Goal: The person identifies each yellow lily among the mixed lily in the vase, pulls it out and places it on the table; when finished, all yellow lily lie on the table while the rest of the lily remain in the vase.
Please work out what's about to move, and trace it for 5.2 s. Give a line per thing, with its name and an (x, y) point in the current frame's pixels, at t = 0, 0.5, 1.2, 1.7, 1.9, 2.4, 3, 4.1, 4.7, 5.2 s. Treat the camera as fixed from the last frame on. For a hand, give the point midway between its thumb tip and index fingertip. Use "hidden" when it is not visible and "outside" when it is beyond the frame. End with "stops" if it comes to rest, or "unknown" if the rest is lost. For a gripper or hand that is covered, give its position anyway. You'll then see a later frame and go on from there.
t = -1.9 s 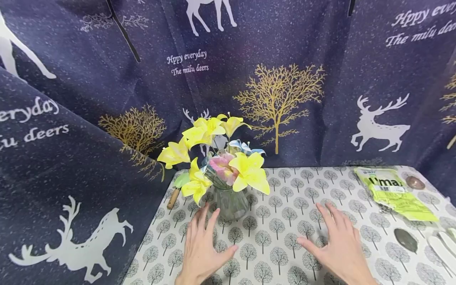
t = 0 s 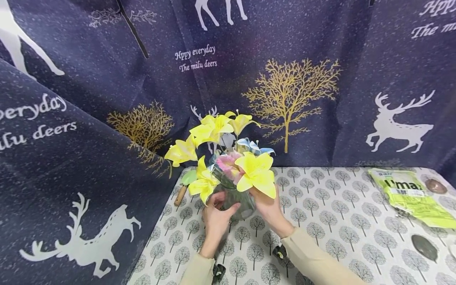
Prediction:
yellow lily: (256, 174) (264, 168) (281, 159) (318, 153) (339, 152) (385, 149) (371, 153) (351, 174) stops
right hand: (248, 181) (251, 175) (264, 167) (291, 162) (309, 161) (353, 162) (364, 169) (354, 189) (354, 181) (312, 175)

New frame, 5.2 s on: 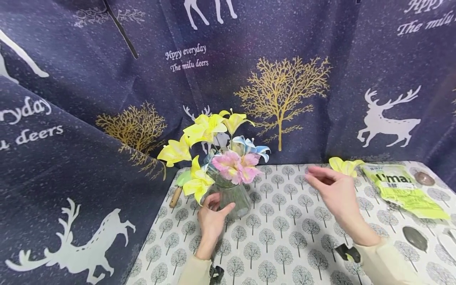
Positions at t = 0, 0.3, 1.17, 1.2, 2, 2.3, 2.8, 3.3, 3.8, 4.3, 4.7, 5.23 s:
yellow lily: (199, 180) (199, 180) (199, 180) (199, 180) (199, 182) (202, 181) (214, 171) (240, 157) (286, 145) (336, 138) (339, 137) (321, 156)
right hand: (305, 172) (272, 177) (214, 182) (214, 182) (215, 184) (216, 181) (224, 174) (240, 159) (269, 152) (309, 151) (327, 159) (322, 172)

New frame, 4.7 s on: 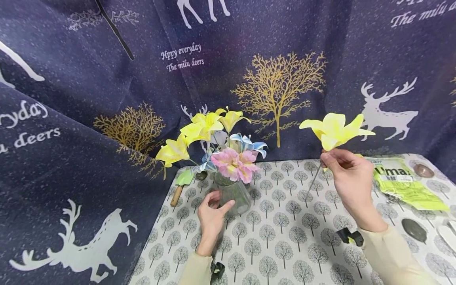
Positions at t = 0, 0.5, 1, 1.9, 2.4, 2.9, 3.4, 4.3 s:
yellow lily: (335, 132) (319, 151) (314, 160) (309, 165) (306, 163) stops
right hand: (323, 155) (320, 168) (318, 176) (314, 184) (313, 182) (313, 181) (314, 176) (248, 162)

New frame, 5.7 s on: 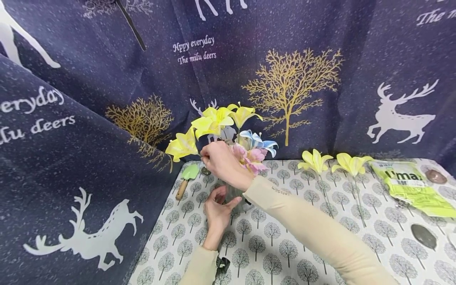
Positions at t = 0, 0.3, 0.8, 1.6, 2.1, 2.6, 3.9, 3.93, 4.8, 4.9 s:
yellow lily: (182, 146) (180, 142) (181, 130) (218, 81) (286, 73) (344, 77) (307, 134) (304, 136) (289, 157) (289, 158)
right hand: (205, 160) (198, 157) (194, 149) (219, 115) (265, 107) (303, 109) (303, 157) (302, 159) (290, 174) (290, 174)

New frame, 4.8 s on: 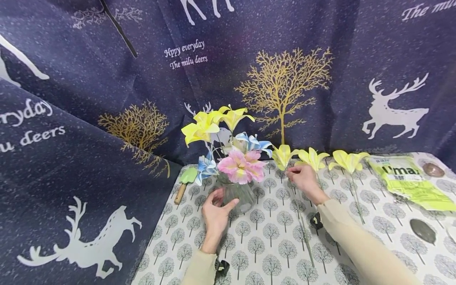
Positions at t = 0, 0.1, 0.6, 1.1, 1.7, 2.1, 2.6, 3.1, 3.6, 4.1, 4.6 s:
yellow lily: (207, 123) (207, 123) (207, 123) (207, 123) (207, 123) (207, 123) (207, 123) (207, 123) (185, 144) stops
right hand: (286, 173) (287, 174) (288, 176) (289, 174) (288, 153) (266, 142) (222, 137) (211, 143) (210, 151) (207, 158) (213, 165)

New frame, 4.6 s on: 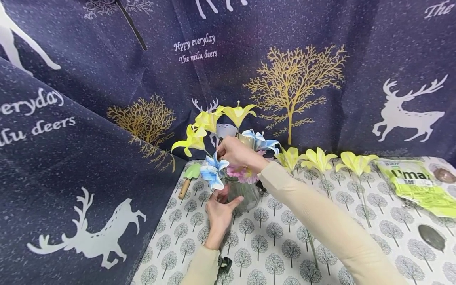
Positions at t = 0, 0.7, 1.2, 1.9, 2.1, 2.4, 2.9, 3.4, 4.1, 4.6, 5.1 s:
yellow lily: (191, 141) (191, 130) (209, 107) (249, 96) (263, 96) (284, 96) (335, 96) (410, 96) (438, 109) (331, 123) (289, 140)
right hand: (220, 162) (217, 154) (219, 144) (239, 137) (245, 137) (256, 136) (283, 132) (327, 130) (362, 147) (312, 161) (286, 171)

